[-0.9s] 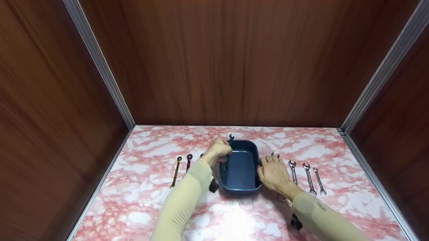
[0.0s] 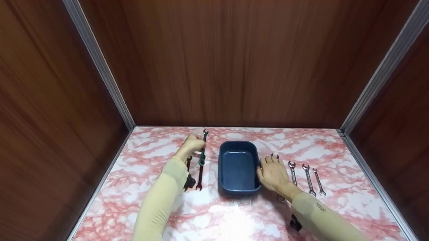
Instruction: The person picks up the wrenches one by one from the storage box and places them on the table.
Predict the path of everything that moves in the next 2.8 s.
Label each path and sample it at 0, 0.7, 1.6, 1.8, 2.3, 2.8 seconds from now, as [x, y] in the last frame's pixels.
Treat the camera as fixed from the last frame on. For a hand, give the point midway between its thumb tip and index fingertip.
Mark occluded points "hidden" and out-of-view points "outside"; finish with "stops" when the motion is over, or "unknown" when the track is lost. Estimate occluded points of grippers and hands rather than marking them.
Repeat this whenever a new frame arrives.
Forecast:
green combination wrench: [203, 147] [191, 156] [176, 166] [172, 168] [168, 171] [167, 172]
left hand: [208, 143] [195, 151] [180, 162] [178, 162] [171, 165] [170, 167]

